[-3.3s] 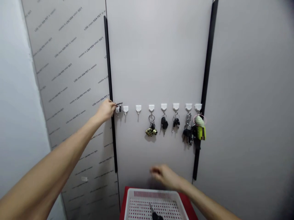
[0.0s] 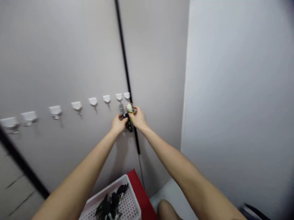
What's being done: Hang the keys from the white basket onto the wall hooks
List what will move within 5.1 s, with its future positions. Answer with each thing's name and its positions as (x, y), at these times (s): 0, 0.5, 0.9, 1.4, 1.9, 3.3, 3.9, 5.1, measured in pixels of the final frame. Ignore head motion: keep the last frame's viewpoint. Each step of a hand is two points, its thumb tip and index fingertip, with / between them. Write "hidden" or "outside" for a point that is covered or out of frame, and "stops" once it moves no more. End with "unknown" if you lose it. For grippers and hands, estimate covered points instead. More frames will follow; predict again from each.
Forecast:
key bunch with black strap and lime tag: (131, 115) (125, 146) (119, 176) (120, 200) (120, 200) (97, 191) (96, 194) (88, 198)

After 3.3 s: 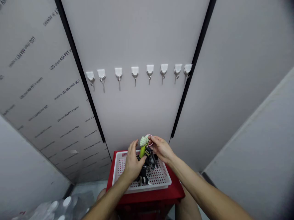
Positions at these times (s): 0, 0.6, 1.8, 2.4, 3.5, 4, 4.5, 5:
key bunch with black strap and lime tag: (143, 149) (143, 151) (138, 151) (136, 154) (84, 119) (99, 120) stops
left hand: (145, 156)/(141, 141) (139, 140)/(139, 140) (134, 141)/(138, 146) (131, 142)/(129, 138) (88, 97)/(93, 101) (97, 107)/(99, 107) (104, 137)/(104, 128) (140, 168)/(142, 162)
right hand: (150, 136)/(149, 138) (148, 143)/(147, 144) (139, 149)/(136, 141) (139, 158)/(132, 154) (82, 88)/(87, 87) (92, 95)/(96, 96) (140, 154)/(136, 155) (148, 164)/(146, 164)

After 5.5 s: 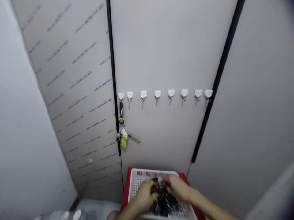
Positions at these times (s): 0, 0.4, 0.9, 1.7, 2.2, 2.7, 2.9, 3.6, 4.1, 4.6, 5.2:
black keys on silver clip: hidden hidden hidden (161, 192) (140, 133) (131, 116) stops
pair of black-headed keys: hidden hidden hidden hidden hidden hidden hidden (152, 184) (157, 170) (146, 160) (142, 126)
left hand: (155, 195)/(158, 186) (151, 195)/(153, 189) (151, 194)/(153, 189) (161, 202)/(164, 185) (138, 125)/(140, 127) (128, 111)/(129, 111) (131, 122)/(127, 116) (149, 187)/(149, 177) (158, 183)/(161, 176) (148, 159)/(147, 157) (141, 124)/(138, 121)
right hand: (169, 186)/(164, 188) (171, 204)/(168, 198) (171, 187)/(168, 184) (173, 199)/(171, 201) (140, 123)/(138, 116) (129, 107)/(129, 106) (135, 121)/(133, 119) (159, 190)/(155, 186) (157, 162)/(156, 166) (152, 161)/(149, 158) (143, 120)/(144, 122)

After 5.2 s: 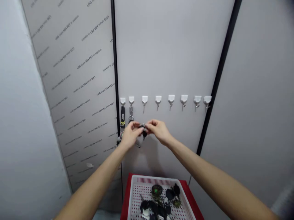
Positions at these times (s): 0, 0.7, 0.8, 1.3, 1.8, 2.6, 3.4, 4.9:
pair of black-headed keys: (144, 131) (144, 115) stops
bunch of small black keys: hidden hidden hidden (153, 206) (152, 191) (151, 173) (156, 112) (158, 114)
key ring with yellow-black charm: (157, 192) (157, 192) (157, 192) (157, 192) (157, 192) (157, 192) (157, 192) (161, 173)
left hand: (143, 129)/(140, 126) (142, 127)/(140, 122) (143, 145)/(142, 140) (147, 209)/(149, 201) (149, 182)/(151, 183) (155, 178)/(153, 173) (155, 117)/(156, 109) (159, 185)/(162, 185)
right hand: (146, 125)/(146, 127) (152, 122)/(149, 119) (153, 141)/(150, 138) (163, 212)/(156, 201) (161, 193)/(157, 192) (157, 180)/(154, 180) (161, 106)/(158, 107) (163, 166)/(161, 166)

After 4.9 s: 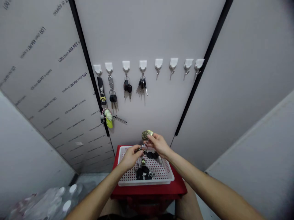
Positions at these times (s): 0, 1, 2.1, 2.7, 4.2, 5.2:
key ring with yellow-black charm: (146, 142) (147, 143) (156, 90) stops
bunch of black-headed keys: (153, 156) (153, 156) (153, 156) (152, 156) (171, 84) (171, 84)
black and brass keys: (145, 171) (145, 171) (145, 171) (145, 171) (145, 171) (146, 155)
left hand: (143, 152)/(145, 151) (144, 134)/(144, 136) (150, 127)/(150, 119) (146, 162)/(149, 156) (149, 138)/(152, 135) (146, 161)/(150, 150)
right hand: (147, 136)/(146, 137) (150, 133)/(151, 136) (167, 102)/(164, 96) (156, 153)/(156, 155) (164, 125)/(158, 122) (149, 150)/(150, 152)

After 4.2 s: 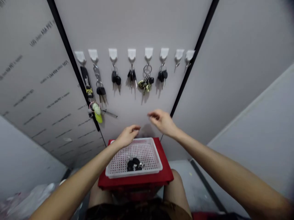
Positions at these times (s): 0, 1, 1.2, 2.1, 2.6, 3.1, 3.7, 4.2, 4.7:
black and brass keys: (136, 163) (136, 148) (146, 142) (173, 78) stops
small set of black keys: (130, 166) (130, 166) (130, 166) (130, 166) (129, 162) (144, 139) (189, 69) (185, 76) (185, 76)
left hand: (138, 132)/(141, 129) (135, 154)/(140, 143) (148, 140)/(150, 136) (157, 111)/(159, 106) (128, 156)/(133, 153) (144, 143)/(148, 136) (192, 78)/(189, 68) (166, 110)/(165, 101) (137, 82)/(114, 47)
right hand: (152, 119)/(147, 116) (138, 144)/(139, 146) (145, 130)/(147, 132) (182, 78)/(180, 75) (134, 169)/(128, 167) (145, 136)/(143, 136) (198, 62)/(194, 60) (195, 76)/(191, 70) (151, 77)/(174, 36)

